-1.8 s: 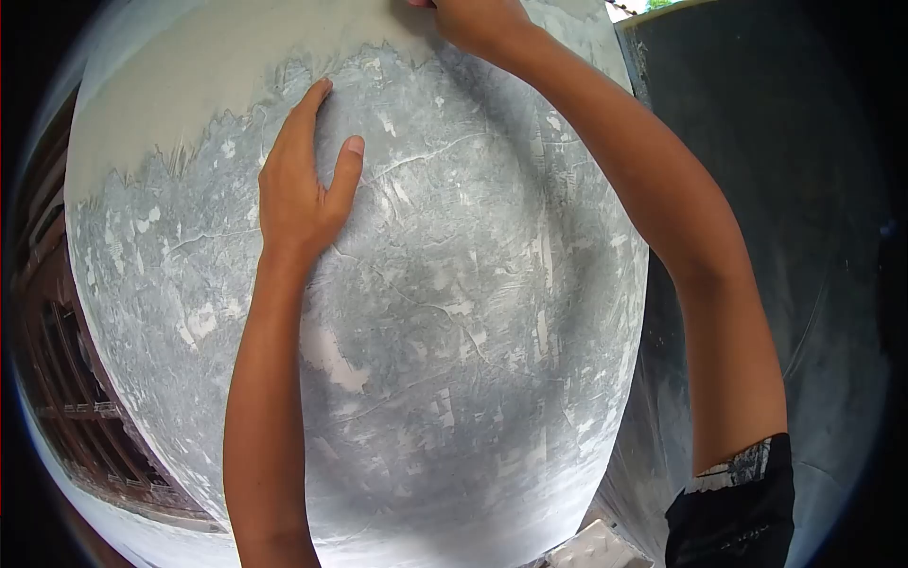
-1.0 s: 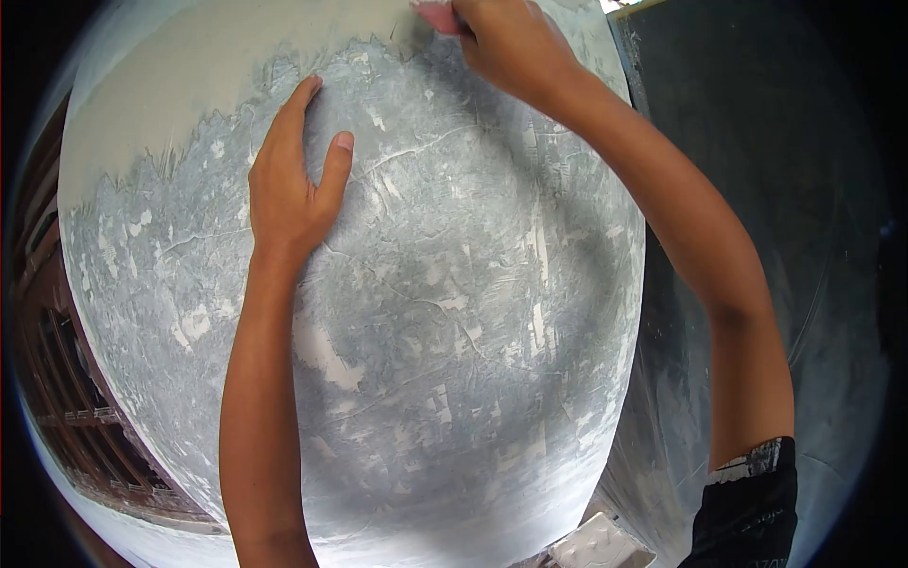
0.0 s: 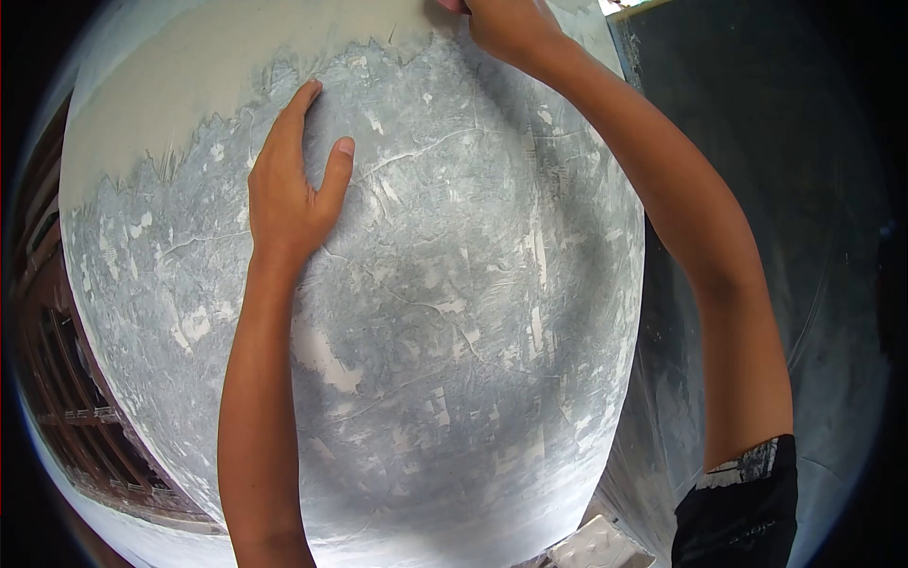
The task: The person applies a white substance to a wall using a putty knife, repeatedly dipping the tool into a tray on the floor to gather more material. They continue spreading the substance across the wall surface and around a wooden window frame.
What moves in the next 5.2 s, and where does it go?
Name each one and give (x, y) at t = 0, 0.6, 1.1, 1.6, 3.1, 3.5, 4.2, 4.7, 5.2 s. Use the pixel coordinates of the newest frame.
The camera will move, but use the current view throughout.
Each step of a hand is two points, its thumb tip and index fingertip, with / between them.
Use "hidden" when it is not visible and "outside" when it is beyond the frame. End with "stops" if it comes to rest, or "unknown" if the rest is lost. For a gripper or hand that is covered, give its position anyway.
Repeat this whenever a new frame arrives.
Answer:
pink plastic putty scraper: (451, 4) (387, 80) (457, 67) (452, 113) (448, 30) (421, 82) (444, 14) (409, 55) (549, 384)
right hand: (460, 10)/(470, 16) (415, 94)/(413, 87) (489, 82)/(480, 71) (489, 110)/(489, 99) (473, 61)/(475, 56) (465, 97)/(449, 85) (460, 32)/(460, 32) (441, 77)/(433, 75) (556, 389)/(548, 399)

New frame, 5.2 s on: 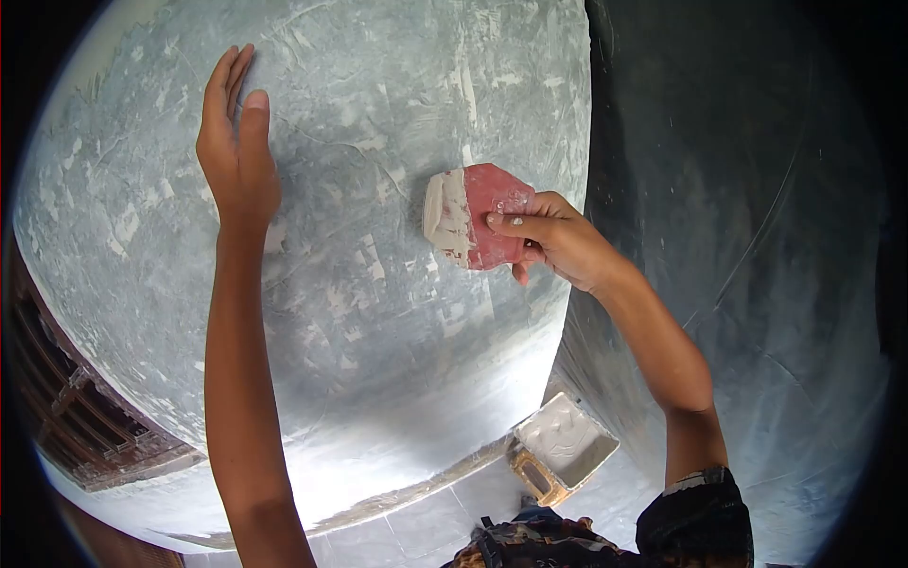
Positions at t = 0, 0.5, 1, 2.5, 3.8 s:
pink plastic putty scraper: (480, 216) (553, 332) (556, 403) (568, 461) (536, 291)
left hand: (264, 90)/(239, 50) (505, 344)/(465, 298) (526, 398)/(507, 385) (533, 449)/(518, 443) (474, 325)/(447, 236)
right hand: (488, 220)/(481, 233) (562, 333)/(548, 334) (559, 406)/(558, 404) (569, 459)/(566, 460) (557, 295)/(542, 279)

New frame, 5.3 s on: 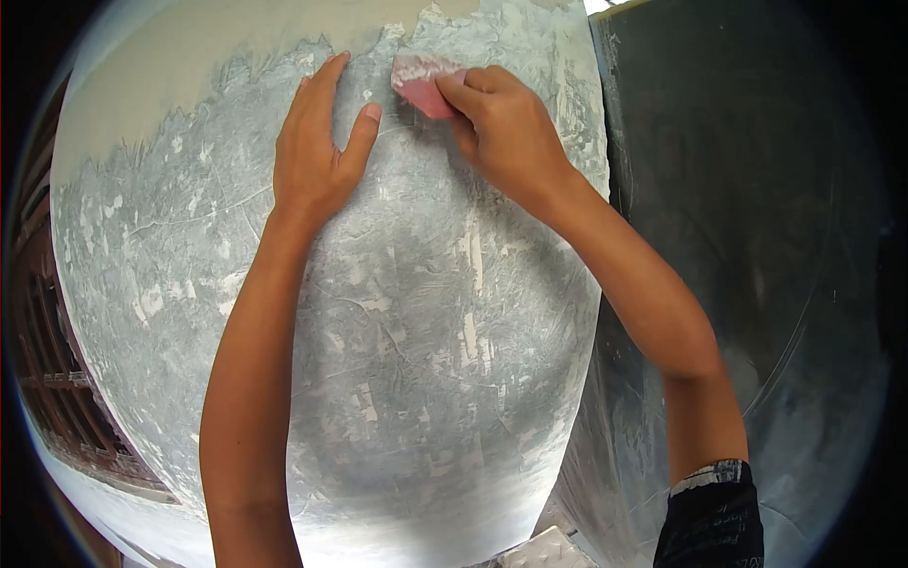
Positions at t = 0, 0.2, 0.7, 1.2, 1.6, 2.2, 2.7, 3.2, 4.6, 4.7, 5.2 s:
pink plastic putty scraper: (428, 85) outside (456, 3) (461, 9) (444, 33) (415, 77) (393, 60) (408, 28) (443, 10) (449, 9) (476, 9)
left hand: (374, 108)/(346, 58) (360, 104)/(344, 55) (337, 112)/(324, 62) (334, 107)/(322, 60) (337, 110)/(326, 64) (341, 111)/(330, 62) (333, 109)/(323, 57) (339, 113)/(329, 60) (359, 122)/(335, 69) (358, 124)/(334, 70) (363, 130)/(347, 71)
right hand: (464, 88)/(456, 76) outside (439, 3)/(439, 3) (477, 27)/(472, 19) (478, 7)/(481, 8) (450, 84)/(441, 69) (430, 73)/(418, 61) (434, 46)/(435, 42) (450, 26)/(454, 25) outside (499, 8)/(502, 6)

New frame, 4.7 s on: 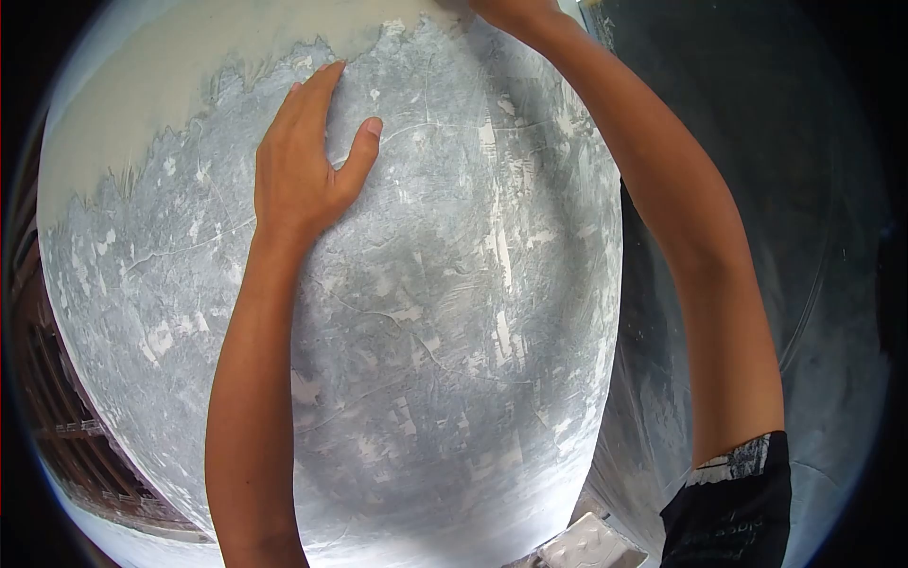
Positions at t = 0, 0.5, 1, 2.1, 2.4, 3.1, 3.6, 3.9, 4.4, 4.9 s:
pink plastic putty scraper: (452, 2) (475, 1) (492, 1) (478, 92) outside (441, 28) (484, 1) (456, 103) (449, 75) (457, 44)
left hand: (374, 124)/(340, 69) (378, 131)/(354, 70) (378, 132)/(358, 70) (378, 131)/(359, 68) (379, 133)/(360, 69) (377, 127)/(359, 68) (381, 123)/(345, 63) (381, 126)/(350, 65) (381, 128)/(357, 66) (384, 129)/(359, 67)
right hand: outside outside (514, 14)/(513, 13) (506, 98)/(504, 84) (482, 14)/(486, 14) (472, 58)/(468, 51) (486, 14)/(488, 10) (493, 107)/(487, 99) (490, 94)/(479, 83) (493, 72)/(480, 62)

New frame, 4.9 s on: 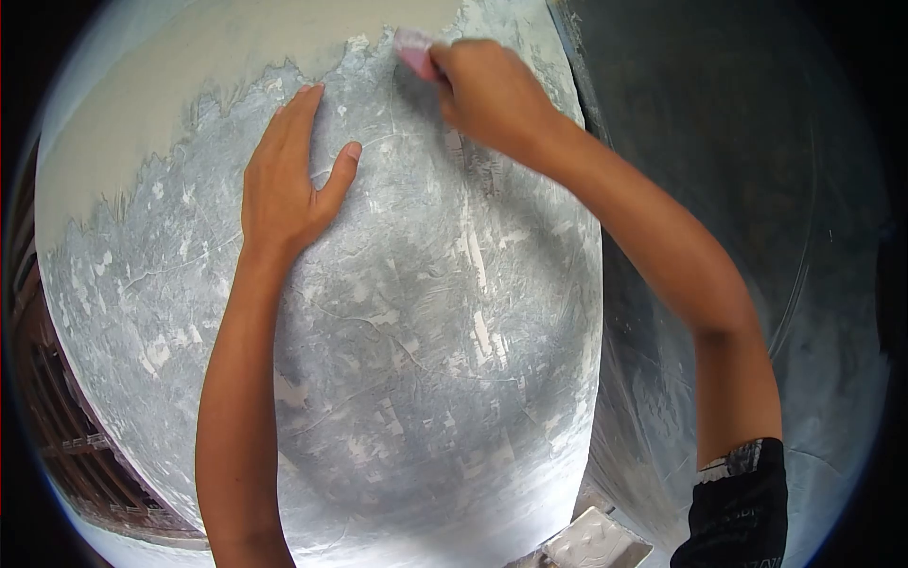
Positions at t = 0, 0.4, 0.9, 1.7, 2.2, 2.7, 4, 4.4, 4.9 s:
pink plastic putty scraper: (417, 54) (448, 44) (459, 20) (465, 46) (454, 43) (451, 33) (441, 31) (420, 44) (413, 91)
left hand: (349, 144)/(323, 87) (349, 143)/(323, 87) (355, 146)/(327, 85) (363, 148)/(342, 84) stops
right hand: (453, 79)/(441, 70) (484, 60)/(474, 57) (487, 43)/(474, 34) (488, 52)/(486, 45) (488, 59)/(482, 51) (489, 57)/(473, 49) (478, 49)/(472, 42) (458, 52)/(446, 43) (459, 111)/(444, 95)

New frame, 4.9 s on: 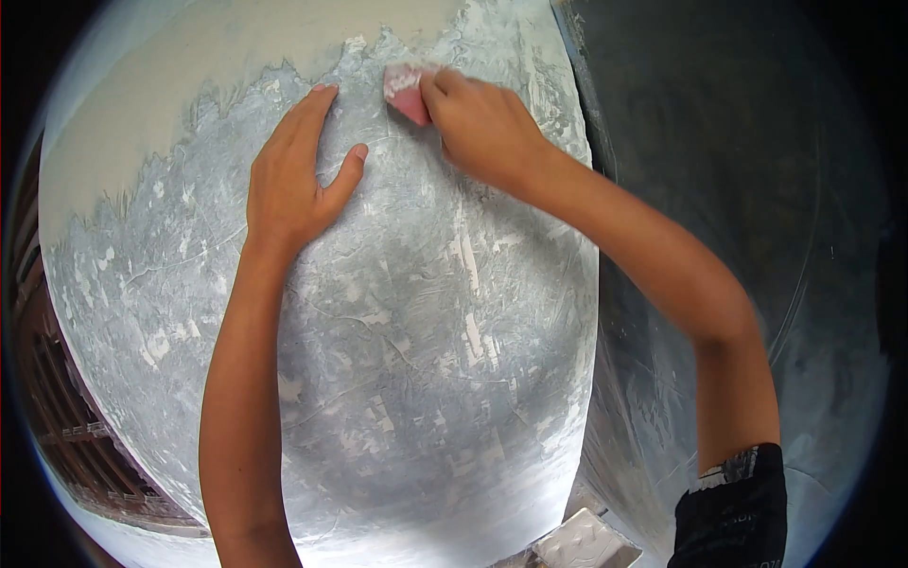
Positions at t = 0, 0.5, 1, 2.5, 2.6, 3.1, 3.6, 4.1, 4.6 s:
pink plastic putty scraper: (409, 94) (575, 319) (614, 435) outside outside outside outside (564, 564) (569, 561)
left hand: (351, 147)/(334, 89) (418, 282)/(385, 218) (552, 458)/(525, 426) unknown
right hand: (455, 114)/(439, 97) (580, 333)/(573, 345) (622, 435)/(613, 438) outside outside outside outside (569, 567)/(569, 563) (573, 563)/(574, 557)

